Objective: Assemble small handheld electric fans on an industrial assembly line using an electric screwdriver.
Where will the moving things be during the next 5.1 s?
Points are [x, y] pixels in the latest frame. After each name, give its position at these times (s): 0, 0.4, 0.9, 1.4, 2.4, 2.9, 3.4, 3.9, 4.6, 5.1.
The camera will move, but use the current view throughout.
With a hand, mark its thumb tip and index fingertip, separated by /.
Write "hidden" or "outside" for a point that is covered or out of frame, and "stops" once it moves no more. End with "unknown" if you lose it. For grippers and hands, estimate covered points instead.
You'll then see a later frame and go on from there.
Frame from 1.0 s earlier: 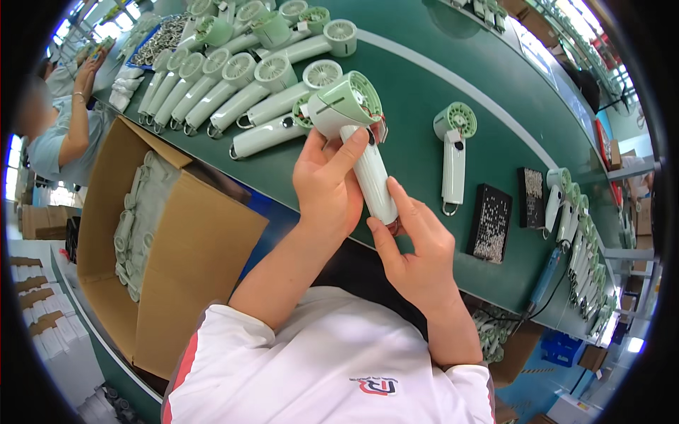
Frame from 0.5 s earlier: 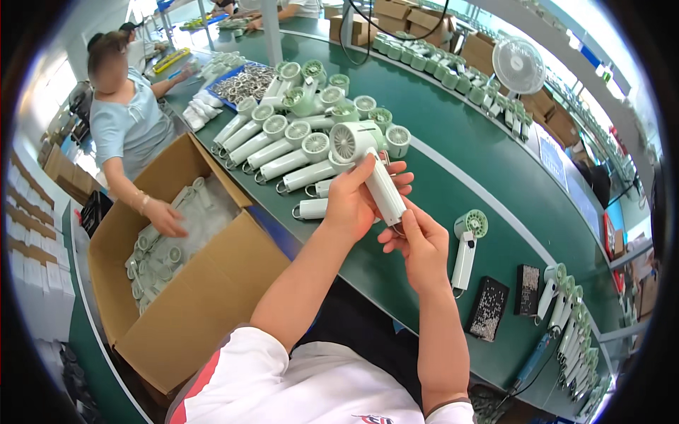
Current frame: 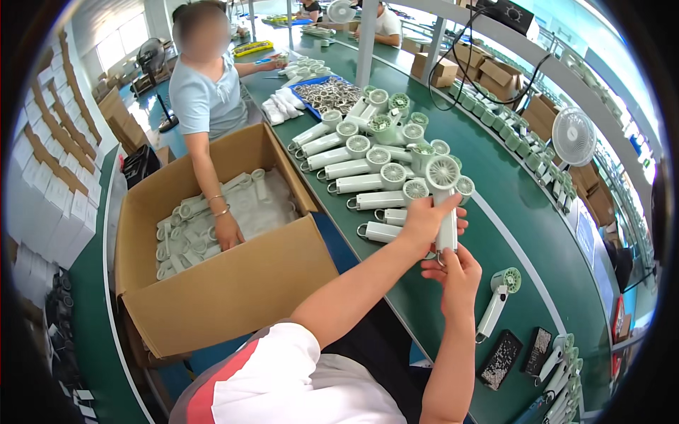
white and mint-green handheld fan: [445, 204] [458, 209] [471, 229] [447, 223] [279, 116] [266, 109] [267, 109] [265, 114] [284, 118] [287, 92]
left hand: [457, 195]/[457, 202] [471, 203]/[468, 217] [482, 229]/[480, 237] [464, 237]/[461, 238] [280, 114]/[281, 119] [265, 118]/[269, 121] [267, 116]/[269, 120] [257, 118]/[256, 115] [279, 135]/[270, 128] [282, 104]/[277, 103]
right hand: [447, 249]/[439, 241] [456, 258]/[447, 252] [463, 277]/[458, 269] [446, 276]/[465, 259] [453, 354]/[455, 348] [449, 351]/[452, 344] [447, 353]/[453, 347] [496, 353]/[502, 345] [509, 365]/[514, 359] [503, 376]/[507, 371]

